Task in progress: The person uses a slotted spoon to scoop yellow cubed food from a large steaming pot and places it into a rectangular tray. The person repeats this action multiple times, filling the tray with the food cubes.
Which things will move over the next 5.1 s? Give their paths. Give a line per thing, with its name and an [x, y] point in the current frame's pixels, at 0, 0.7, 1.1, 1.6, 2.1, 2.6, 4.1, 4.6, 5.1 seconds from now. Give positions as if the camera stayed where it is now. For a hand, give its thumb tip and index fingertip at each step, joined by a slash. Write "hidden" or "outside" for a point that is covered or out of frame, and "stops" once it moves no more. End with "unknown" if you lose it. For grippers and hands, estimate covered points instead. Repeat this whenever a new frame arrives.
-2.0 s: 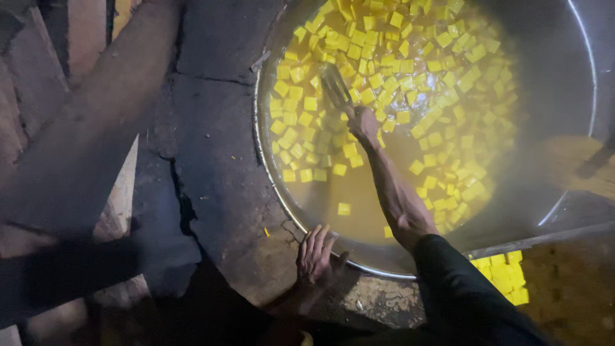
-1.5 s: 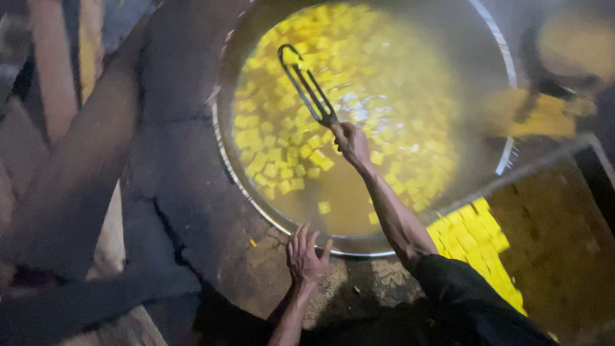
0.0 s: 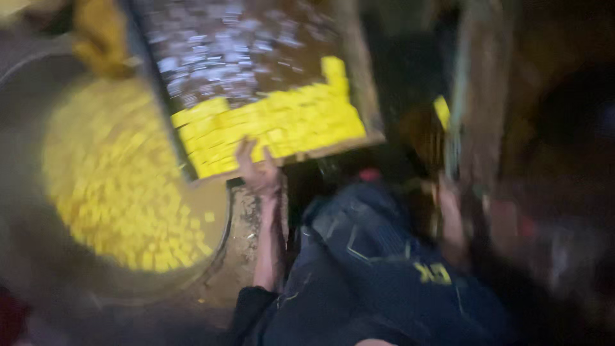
long black slotted spoon: [449, 149] [458, 37] [393, 24] [382, 35] [376, 39] [367, 42] [361, 50] [359, 48] [325, 60]
left hand: [265, 148]/[253, 140] [242, 162]/[230, 159] [243, 170]/[233, 168] [249, 170]/[241, 167] [251, 169]/[244, 167] [250, 172]/[244, 170] [254, 173]/[251, 170] [255, 171]/[250, 167] [237, 189]/[232, 187]
right hand: [434, 176]/[435, 186] [461, 75]/[449, 90] [413, 64]/[410, 69] [404, 78]/[402, 83] [400, 82]/[399, 86] [393, 86]/[393, 87] [389, 92]/[390, 92] [388, 91]/[389, 90] [358, 98]/[360, 99]

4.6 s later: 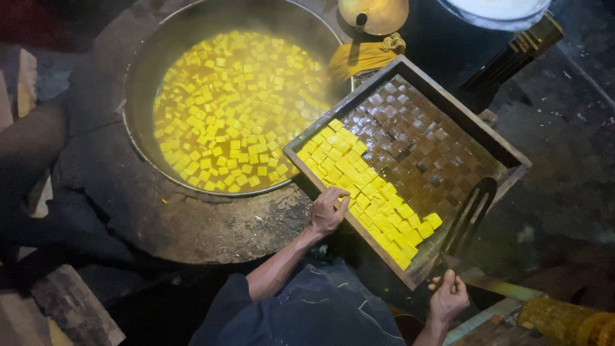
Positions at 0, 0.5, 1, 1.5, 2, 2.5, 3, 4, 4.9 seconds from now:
long black slotted spoon: [463, 231] [439, 211] [445, 216] [445, 219] stops
left hand: [346, 199]/[346, 194] [325, 192]/[324, 188] [334, 194]/[333, 189] [336, 199]/[335, 194] [338, 200]/[337, 197] [334, 202]/[333, 198] [333, 203]/[332, 199] [341, 205]/[340, 201] [339, 203]/[339, 199]
right hand: [451, 270]/[448, 271] [431, 251]/[427, 252] [433, 257]/[432, 257] [433, 261]/[431, 261] stops

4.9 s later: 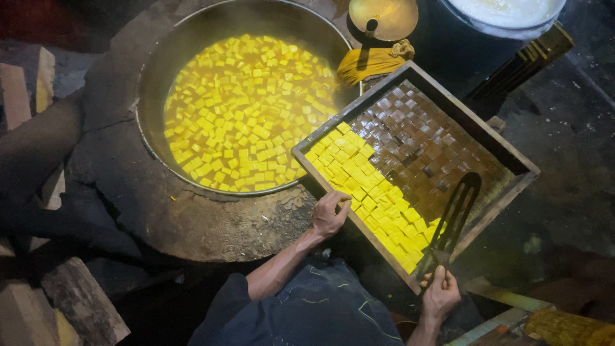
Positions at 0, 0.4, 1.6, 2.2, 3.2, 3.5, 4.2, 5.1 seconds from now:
long black slotted spoon: [453, 226] [452, 226] [452, 228] [452, 228] [450, 225] [450, 225] [430, 194] [260, 133]
left hand: [348, 202]/[348, 198] [347, 203]/[347, 199] [348, 206]/[348, 203] [349, 206]/[348, 203] [349, 204]/[348, 200] [349, 203]/[349, 199] [322, 189]/[322, 186] [246, 175]/[240, 171]
right hand: [440, 268]/[438, 267] [440, 268]/[438, 268] [440, 269]/[437, 269] [440, 270]/[437, 270] [439, 267]/[436, 267] [439, 266]/[436, 266] [424, 242]/[423, 243] [279, 160]/[282, 169]

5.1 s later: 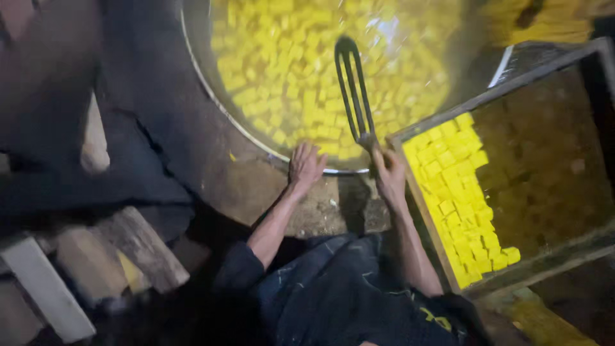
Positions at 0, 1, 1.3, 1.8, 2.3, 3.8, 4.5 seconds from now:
long black slotted spoon: [358, 106] [320, 44] [311, 49] outside [325, 87] [286, 42] [297, 52]
right hand: [375, 154]/[372, 161] [326, 64]/[335, 67] [323, 64]/[325, 74] outside/[314, 11] [336, 103]/[345, 108] [290, 51]/[298, 52] [301, 61]/[308, 71]

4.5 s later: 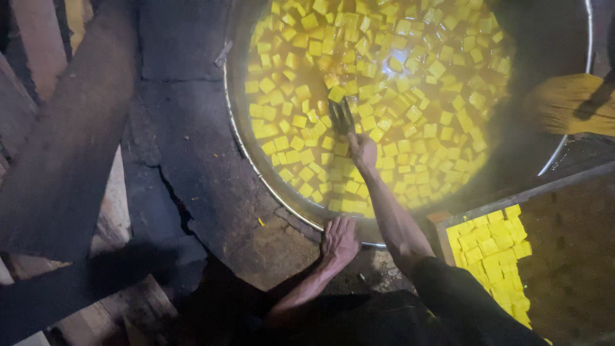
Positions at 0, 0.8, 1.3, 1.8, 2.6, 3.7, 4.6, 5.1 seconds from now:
long black slotted spoon: [341, 115] [365, 155] [368, 104] [499, 159] [563, 330] outside outside outside
row of yellow tofu cubes: hidden [361, 132] [364, 77] [496, 103] [541, 275] [520, 296] [536, 298] [538, 286]
left hand: [356, 237]/[354, 226] [363, 231]/[357, 225] [359, 233]/[354, 226] [365, 231]/[356, 219] [407, 293]/[403, 287] [558, 327]/[565, 314] outside/[596, 324] [559, 318]/[574, 292]
right hand: [345, 127]/[349, 135] [372, 178]/[372, 181] [365, 133]/[369, 125] [494, 211]/[490, 205] outside outside outside outside

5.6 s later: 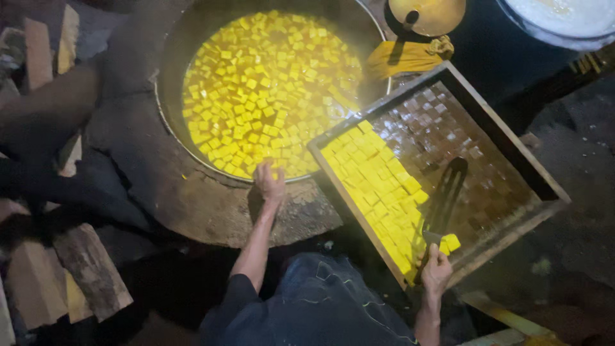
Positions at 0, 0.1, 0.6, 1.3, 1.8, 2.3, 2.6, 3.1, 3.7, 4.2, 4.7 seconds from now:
long black slotted spoon: [441, 210] [429, 198] [319, 137] [266, 123] [265, 125] [261, 123] [259, 117] [290, 95] [421, 209] [448, 255] [461, 280]
single yellow tofu cube: hidden hidden hidden hidden hidden hidden [246, 98] [282, 58] [430, 168] [447, 217] hidden
left hand: [283, 164]/[272, 156] [265, 164]/[254, 157] [253, 162]/[243, 154] [256, 164]/[248, 162] [257, 166]/[250, 166] [257, 167]/[251, 166] [258, 168]/[252, 168] [256, 169]/[251, 166] [258, 170]/[252, 167] [336, 178]/[336, 170] [437, 225]/[452, 217]
right hand: [433, 245]/[425, 250] [424, 234]/[416, 240] [328, 172]/[329, 177] [275, 138]/[276, 150] [268, 130]/[277, 146] [264, 124]/[274, 135] [268, 130]/[272, 141] [304, 128]/[302, 140] [415, 244]/[417, 249] [435, 296]/[449, 293] [435, 323]/[449, 322]

